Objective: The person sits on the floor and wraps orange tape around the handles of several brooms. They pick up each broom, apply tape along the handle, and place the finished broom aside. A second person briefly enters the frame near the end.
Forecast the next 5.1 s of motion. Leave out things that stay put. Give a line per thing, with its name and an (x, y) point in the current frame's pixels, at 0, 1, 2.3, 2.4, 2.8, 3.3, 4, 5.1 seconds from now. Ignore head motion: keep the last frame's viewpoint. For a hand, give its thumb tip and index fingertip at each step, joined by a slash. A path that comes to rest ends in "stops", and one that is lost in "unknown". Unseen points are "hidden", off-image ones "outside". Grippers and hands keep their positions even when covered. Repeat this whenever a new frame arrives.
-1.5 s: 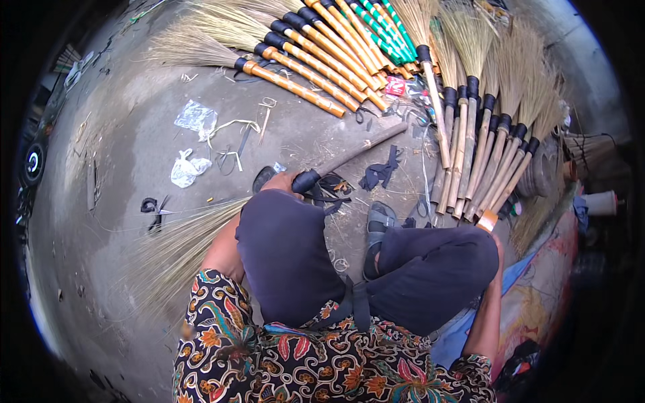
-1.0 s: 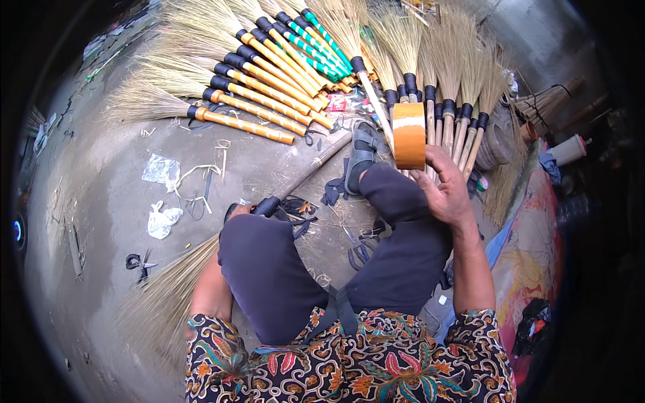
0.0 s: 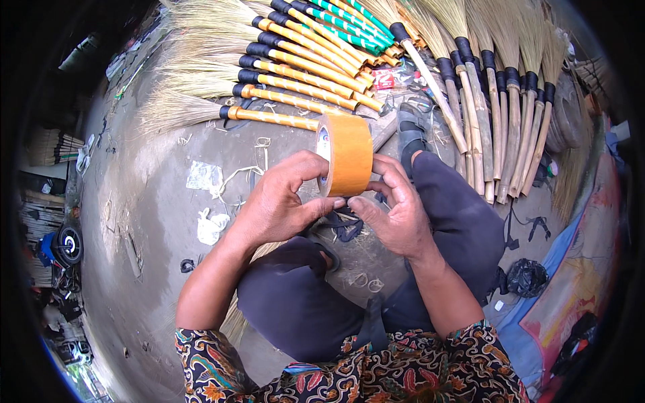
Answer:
orange tape roll: (345, 155) (359, 168) (336, 163) (337, 163) (340, 158) (353, 170) (360, 171) (376, 205)
left hand: (335, 207)/(332, 179) (339, 175)/(333, 165) (345, 200)/(330, 182) (347, 199)/(332, 182) (348, 193)/(341, 179) (332, 173)/(330, 161) (334, 181)/(328, 173) (317, 170)/(309, 168)
right hand: (352, 198)/(360, 159) (356, 200)/(363, 175) (361, 184)/(366, 166) (360, 185)/(366, 171) (357, 180)/(360, 163) (348, 195)/(355, 177) (350, 196)/(358, 177) (363, 190)/(382, 194)

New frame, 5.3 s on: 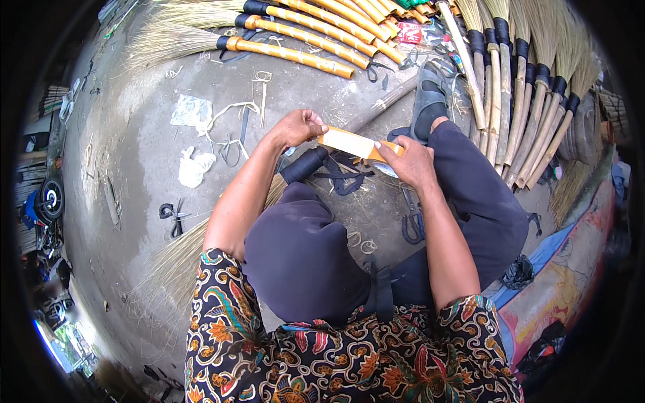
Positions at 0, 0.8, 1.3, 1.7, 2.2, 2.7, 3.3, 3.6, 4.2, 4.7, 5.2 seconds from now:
orange tape roll: (389, 159) (383, 164) (380, 164) (377, 160) (363, 156) (364, 158) (373, 162) stops
straw broom with dark handle, taped orange: (304, 165) (307, 159) (306, 163) (303, 167) (300, 171) (291, 174) (296, 169) (296, 168) (294, 176) (285, 181) (296, 177)
left hand: (329, 130)/(322, 129) (324, 145)/(311, 120) (330, 162)/(325, 157) (336, 157)/(321, 150) (341, 165)/(327, 162) (333, 157)/(318, 139) (338, 154)/(327, 151) (335, 158)/(326, 158) (333, 159)/(327, 170) (331, 151)/(317, 155) (339, 161)/(331, 177)
right hand: (376, 146)/(394, 155) (372, 151)/(386, 159) (371, 152)/(385, 160) (367, 149)/(380, 159) (358, 143)/(370, 153) (360, 148)/(374, 157) (366, 149)/(379, 160) (369, 148)/(383, 161) stops

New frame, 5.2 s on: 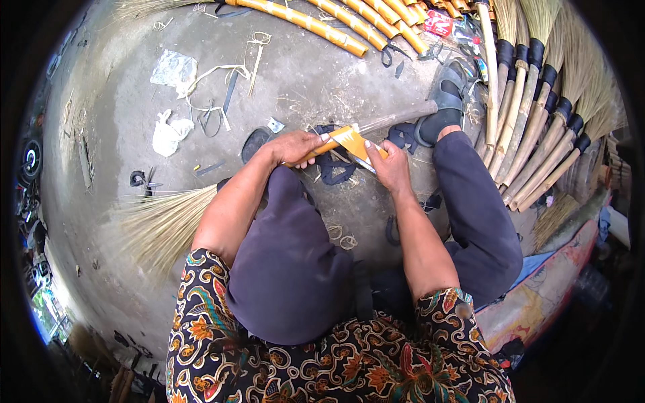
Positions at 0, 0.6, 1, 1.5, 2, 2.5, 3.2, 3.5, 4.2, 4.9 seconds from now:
orange tape roll: (369, 157) (383, 154) (386, 153) (386, 156) (390, 162) (392, 156) (396, 158) (396, 157) (399, 157) (401, 154)
straw broom with dark handle, taped orange: (282, 163) (281, 163) (284, 162) (268, 168) (265, 166) (291, 162) (290, 163) (279, 162) (278, 164) (285, 166)
left hand: (332, 147)/(320, 162) (337, 141)/(325, 145) (341, 141)/(333, 147) (343, 147)/(331, 142) (340, 146)/(322, 139) (341, 145)/(326, 159) stops
right hand: (366, 143)/(377, 159) (369, 147)/(384, 156) (374, 145)/(388, 155) (378, 149)/(393, 158) (381, 153)/(395, 161) (382, 150)/(397, 157) (386, 151)/(400, 159) (387, 151)/(401, 159) (390, 150)/(403, 158) (395, 147)/(406, 152)

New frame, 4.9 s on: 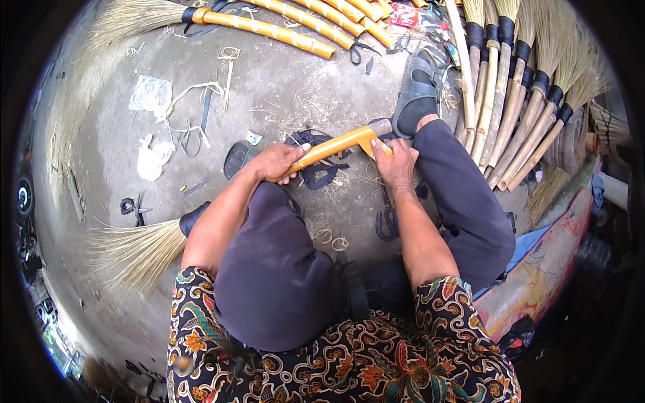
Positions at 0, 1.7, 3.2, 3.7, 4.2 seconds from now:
orange tape roll: (381, 150) (379, 141) (420, 294) outside (505, 218)
straw broom with dark handle, taped orange: (267, 176) (278, 176) (215, 318) (149, 354) (240, 53)
left hand: (317, 155)/(303, 165) (317, 146)/(304, 168) outside unknown
right hand: (373, 144)/(386, 147) (366, 133)/(387, 141) (343, 367)/(422, 309) outside (461, 282)/(497, 244)

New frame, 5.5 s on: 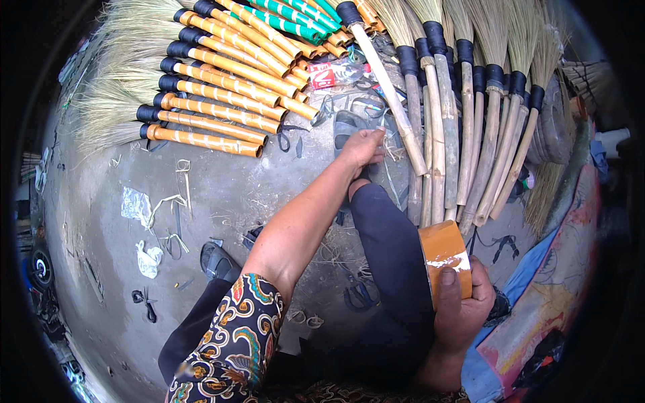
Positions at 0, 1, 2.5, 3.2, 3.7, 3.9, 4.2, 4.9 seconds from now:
orange tape roll: (443, 262) (467, 256) (514, 247) (392, 273) (284, 277) (265, 269) (272, 250) (267, 250)
straw broom with pale handle: (350, 15) (362, 16) (475, 202) (163, 218) (245, 250) (246, 251) (236, 254) (237, 254)
left hand: (383, 128)/(379, 136) (429, 137)/(421, 144) (449, 174)/(473, 161) (167, 233)/(154, 202) (255, 259)/(246, 227) (254, 261)/(246, 228) (236, 241)/(235, 226) (248, 250)/(250, 232)
right hand: (439, 269)/(442, 278) (493, 266)/(473, 246) (532, 275)/(525, 243) (410, 272)/(387, 254) (280, 275)/(275, 272) (264, 274)/(263, 267) (272, 265)/(270, 254) (269, 271)/(273, 253)

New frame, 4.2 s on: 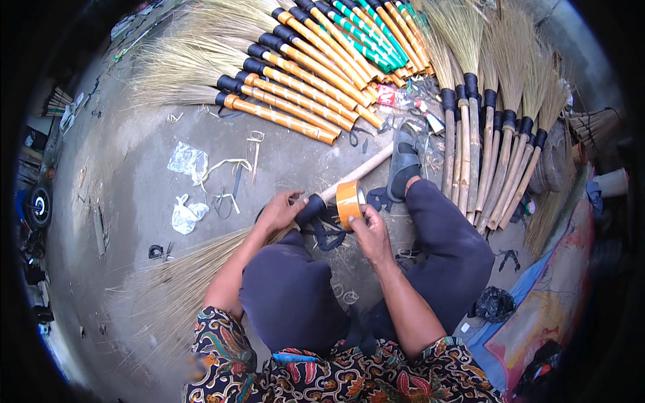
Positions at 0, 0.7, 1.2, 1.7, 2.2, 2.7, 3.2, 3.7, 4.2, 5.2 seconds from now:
orange tape roll: (351, 205) (347, 204) (350, 220) (333, 225) (333, 226) (332, 213) (335, 226) (328, 218) stops
left hand: (307, 202)/(303, 193) (335, 199)/(338, 186) (332, 181)/(327, 180) (323, 189)/(320, 188) (309, 211)/(313, 193) (314, 222)/(309, 196) (312, 218)/(303, 196) (308, 222)/(296, 202) stops
right hand: (350, 216)/(346, 210) (343, 223)/(347, 211) (348, 211)/(355, 219) (335, 205)/(333, 219) (335, 208)/(332, 219) (335, 199)/(333, 210) (332, 208)/(335, 222) (324, 202)/(334, 216) (323, 202)/(328, 217) (327, 205)/(335, 220)

